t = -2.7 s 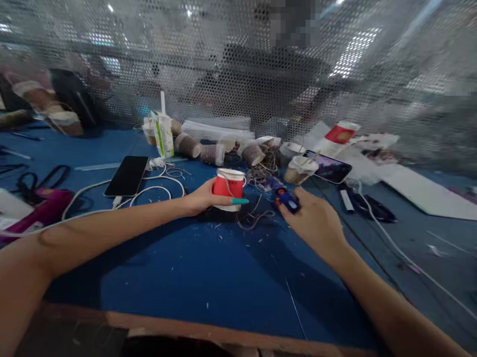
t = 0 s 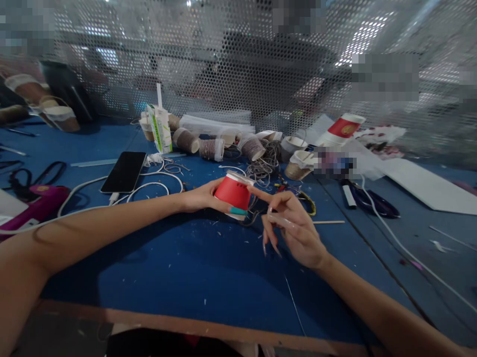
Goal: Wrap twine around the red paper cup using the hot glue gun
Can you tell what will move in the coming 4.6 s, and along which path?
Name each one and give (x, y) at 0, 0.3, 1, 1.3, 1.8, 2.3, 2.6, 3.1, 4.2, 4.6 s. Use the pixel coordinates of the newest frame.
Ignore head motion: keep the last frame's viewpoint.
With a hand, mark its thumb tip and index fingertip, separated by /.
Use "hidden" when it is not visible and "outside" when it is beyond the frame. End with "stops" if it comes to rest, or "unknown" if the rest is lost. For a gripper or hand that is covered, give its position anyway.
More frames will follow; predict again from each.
left hand: (236, 211)/(245, 187) (236, 213)/(242, 187) (239, 220)/(246, 185) (235, 216)/(244, 190) (232, 211)/(242, 190) (236, 210)/(242, 189) (235, 218)/(244, 193) (244, 210)/(237, 181) (242, 210)/(231, 183) (241, 211)/(234, 186)
right hand: (275, 213)/(274, 212) (313, 192)/(304, 205) (274, 222)/(272, 222) (263, 231)/(261, 230) (269, 220)/(268, 220) (304, 197)/(298, 209) (276, 224)/(268, 222) unknown

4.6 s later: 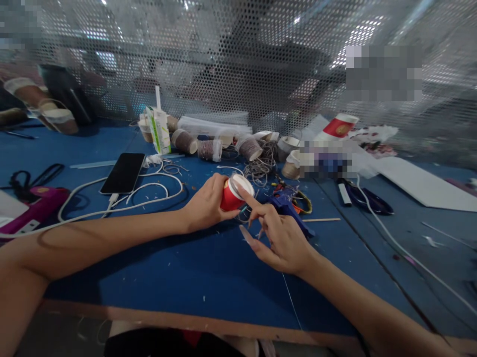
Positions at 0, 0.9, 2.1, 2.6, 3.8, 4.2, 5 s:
red paper cup: (234, 194) (236, 195) (229, 183) (226, 181) (232, 186) stops
blue hot glue gun: (286, 208) (286, 208) (290, 194) (295, 183) (285, 206) stops
length of brown twine: (243, 215) hidden (252, 206) (250, 205) (246, 215) stops
left hand: (240, 210)/(232, 186) (239, 221)/(244, 186) (231, 194)/(234, 179) (227, 185)/(231, 183) (240, 208)/(237, 186) stops
right hand: (245, 234)/(249, 225) (242, 209)/(269, 204) (284, 201)/(297, 201) (278, 193)/(271, 197) (262, 210)/(257, 213) (260, 207)/(259, 212) unknown

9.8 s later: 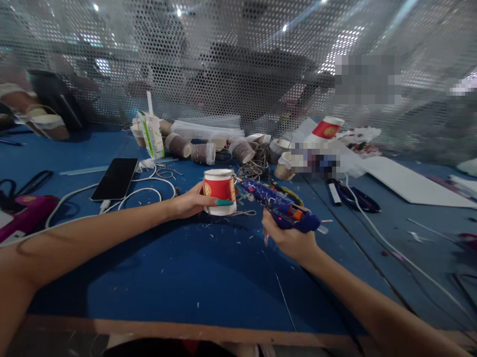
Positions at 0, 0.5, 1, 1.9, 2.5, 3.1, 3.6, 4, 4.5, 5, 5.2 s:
red paper cup: (220, 191) (219, 192) (221, 191) (224, 186) (225, 187) (226, 191) stops
length of brown twine: (241, 212) (241, 214) (242, 213) (229, 217) (234, 215) (233, 221) (235, 219) stops
left hand: (221, 204)/(231, 188) (222, 206)/(231, 186) (220, 202)/(232, 188) (223, 187)/(230, 183) (229, 200)/(229, 183) (236, 214)/(229, 187) (235, 206)/(234, 189) (236, 203)/(235, 194) (237, 213)/(232, 194) stops

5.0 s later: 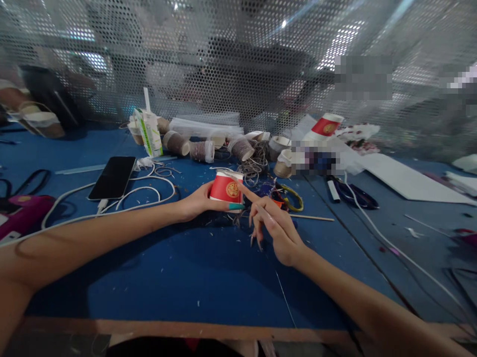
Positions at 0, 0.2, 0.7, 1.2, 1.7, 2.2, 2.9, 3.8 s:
red paper cup: (227, 190) (227, 191) (228, 193) (230, 195) (227, 191) (224, 184) (226, 187) (216, 178)
length of brown twine: (236, 218) (236, 219) (237, 220) (239, 220) (239, 216) (239, 209) (248, 191) (243, 185)
left hand: (236, 208)/(234, 188) (235, 209)/(234, 187) (233, 212)/(235, 190) (239, 217)/(237, 188) (234, 215)/(235, 185) (229, 189)/(230, 186) (224, 189)/(230, 190) (209, 176)/(228, 178)
right hand: (260, 210)/(252, 221) (264, 205)/(257, 222) (275, 202)/(265, 218) (273, 210)/(265, 226) (280, 202)/(271, 219) (276, 188)/(281, 192) (246, 206)/(249, 209) (329, 178)/(324, 179)

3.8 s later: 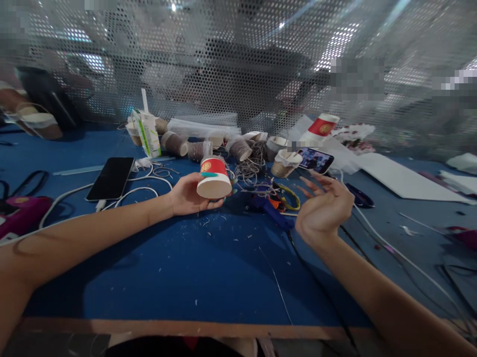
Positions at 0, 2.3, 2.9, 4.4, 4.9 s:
red paper cup: (214, 178) (226, 198) (224, 195) (223, 201) (222, 199)
length of brown twine: (240, 184) (247, 191) (247, 188) (249, 191) (246, 199)
left hand: (207, 176)/(225, 178) (237, 223)/(237, 196) (233, 212)/(227, 185) (222, 217)/(235, 199) (221, 211)/(234, 197)

